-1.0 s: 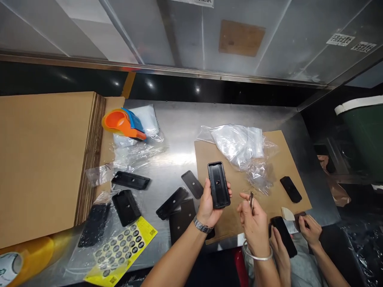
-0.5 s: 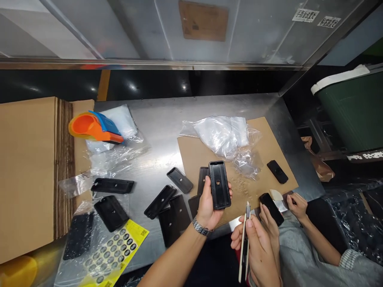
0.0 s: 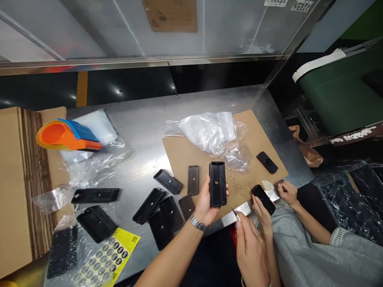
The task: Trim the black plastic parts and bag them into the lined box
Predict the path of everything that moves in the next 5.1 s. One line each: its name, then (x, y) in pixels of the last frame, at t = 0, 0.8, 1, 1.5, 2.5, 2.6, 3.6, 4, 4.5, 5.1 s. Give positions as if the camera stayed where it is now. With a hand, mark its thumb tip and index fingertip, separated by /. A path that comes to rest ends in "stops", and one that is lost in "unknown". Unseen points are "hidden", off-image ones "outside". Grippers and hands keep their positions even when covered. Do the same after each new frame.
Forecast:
black plastic shell: (217, 183) (237, 188) (238, 189) (238, 188) (233, 188) (233, 188) (225, 188) (210, 188) (201, 193) (180, 202)
trimming knife: (238, 218) (251, 212) (251, 213) (251, 212) (245, 214) (245, 215) (239, 214) (230, 210) (226, 213) (222, 218)
left hand: (210, 176)/(225, 176) (234, 178)/(244, 183) (235, 179)/(245, 183) (235, 179)/(246, 184) (228, 180)/(238, 185) (227, 179)/(238, 185) (219, 181)/(228, 184) (202, 181)/(212, 185) (188, 184)/(206, 186) (168, 193)/(188, 183)
right hand: (239, 224)/(235, 215) (254, 221)/(252, 209) (255, 221)/(253, 209) (255, 223)/(254, 210) (248, 227)/(250, 211) (248, 227)/(248, 211) (241, 225)/(239, 210) (234, 222)/(229, 207) unknown

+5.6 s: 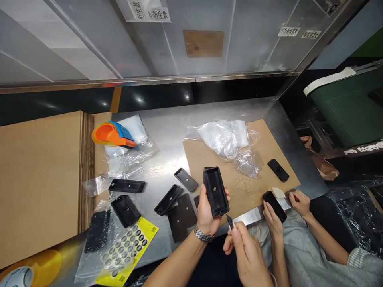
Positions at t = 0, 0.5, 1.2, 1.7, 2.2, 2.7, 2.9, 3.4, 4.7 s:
black plastic shell: (216, 191) (216, 191) (219, 193) (217, 193) (209, 192) (212, 193) (214, 195) (222, 197) (233, 210)
trimming knife: (231, 226) (222, 233) (222, 233) (221, 234) (228, 244) (230, 225) (232, 221) (242, 215) (238, 226)
left hand: (207, 184)/(222, 182) (206, 183)/(224, 187) (207, 186)/(225, 190) (206, 187)/(224, 190) (195, 192)/(214, 186) (201, 190)/(219, 190) (203, 193)/(221, 193) (214, 190)/(227, 194) (228, 198)/(237, 208)
right hand: (234, 229)/(228, 242) (224, 235)/(216, 247) (224, 242)/(215, 246) (221, 236)/(214, 246) (227, 229)/(218, 240) (221, 224)/(219, 218) (221, 219)/(219, 223) (230, 213)/(229, 216) (231, 219)/(227, 226)

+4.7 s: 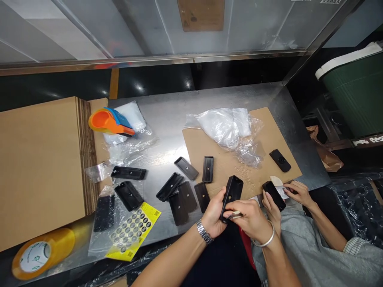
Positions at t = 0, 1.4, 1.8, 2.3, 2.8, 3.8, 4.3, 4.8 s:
black plastic shell: (232, 199) (216, 196) (214, 194) (201, 231) (201, 237) (210, 218) (210, 210) (223, 186)
trimming knife: (235, 215) (256, 170) (249, 174) hidden hidden hidden hidden hidden
left hand: (227, 187)/(236, 197) (209, 187)/(222, 192) (208, 196)/(214, 185) (200, 210)/(216, 209) (201, 212)/(214, 218) (205, 208)/(217, 200) (207, 212)/(212, 195) (212, 196)/(213, 187)
right hand: (230, 208)/(225, 214) (280, 192)/(277, 190) (210, 199)/(215, 180) (223, 208)/(217, 201) (222, 211)/(217, 204) (226, 189)/(228, 188) (225, 185)/(222, 178) (227, 173)/(226, 170)

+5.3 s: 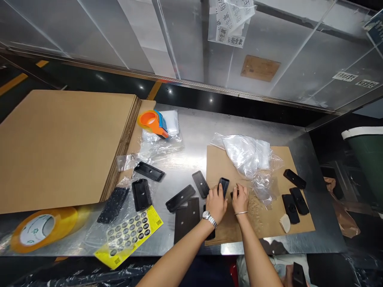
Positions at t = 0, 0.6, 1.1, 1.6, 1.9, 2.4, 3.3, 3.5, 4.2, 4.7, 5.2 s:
black plastic shell: (235, 194) (239, 204) stops
black plastic shell: (223, 187) (230, 212) (233, 233) (236, 249) (239, 258) (229, 229) (226, 201) stops
black plastic shell: (200, 184) (200, 184) (200, 184) (200, 184) (200, 184) (200, 184) (200, 182) (204, 191) (208, 241) (211, 260) (215, 261)
left hand: (224, 199)/(221, 185) (230, 227)/(228, 197) (235, 255)/(231, 211) (223, 239)/(234, 227) (228, 248)/(240, 240) (229, 242)/(225, 215) (199, 207)/(196, 198) (193, 196)/(194, 189) (208, 214)/(224, 232) (213, 227)/(227, 252) (217, 230)/(229, 254)
right hand: (236, 188)/(236, 184) (238, 205)/(237, 196) (244, 219)/(245, 211) (248, 218)/(250, 207) (248, 218)/(248, 208) (230, 207)/(230, 196) (202, 192)/(206, 183) (205, 201)/(210, 190) (229, 222)/(226, 208) (233, 237)/(231, 232) (236, 237)/(232, 231)

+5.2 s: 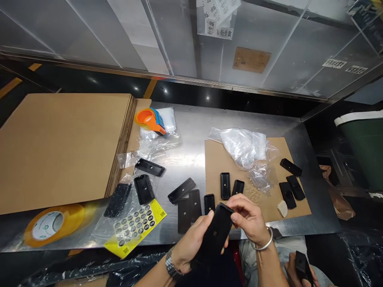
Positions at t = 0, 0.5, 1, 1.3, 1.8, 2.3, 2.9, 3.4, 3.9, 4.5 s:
black plastic shell: (214, 236) (216, 221) (208, 189) (218, 181) (228, 183) stops
black plastic shell: (209, 203) (209, 203) (209, 203) (209, 203) (209, 203) (208, 217) (207, 225) (216, 184) stops
black plastic shell: (194, 204) (194, 204) (194, 204) (194, 204) (194, 204) (194, 204) (194, 204) (194, 204) (190, 204) (193, 218)
left hand: (215, 211)/(227, 231) (213, 199)/(225, 208) (206, 194)/(204, 185) (202, 206)/(202, 199) (207, 208)/(208, 209) (203, 207)/(215, 206) (205, 210)/(217, 213) (194, 208)/(195, 198) (190, 209)/(190, 199) (197, 205)/(209, 207)
right hand: (232, 216)/(229, 211) (235, 197)/(234, 198) (206, 191)/(210, 182) (217, 186)/(221, 179) (222, 193)/(224, 186) (220, 206)/(223, 191) (221, 205)/(221, 197) (215, 188)/(222, 177) (196, 197)/(197, 195) (217, 195)/(216, 184)

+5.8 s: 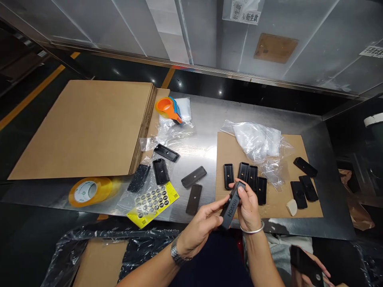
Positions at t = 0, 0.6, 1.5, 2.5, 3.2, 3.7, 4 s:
black plastic shell: (233, 205) (237, 207) (234, 210) (190, 200) (201, 206) (206, 227) (209, 230)
black plastic shell: (194, 199) (194, 199) (194, 199) (177, 203) (179, 207) stops
left hand: (224, 219)/(232, 196) (228, 223)/(236, 203) (228, 215)/(233, 205) (177, 207)/(174, 199) (204, 197)/(214, 194) (207, 211)/(220, 208) (209, 212)/(221, 207)
right hand: (240, 187)/(237, 180) (242, 190)/(241, 182) (240, 192)/(240, 185) (199, 192)/(200, 191) (216, 196)/(217, 184) (226, 209)/(224, 202) (228, 209)/(227, 203)

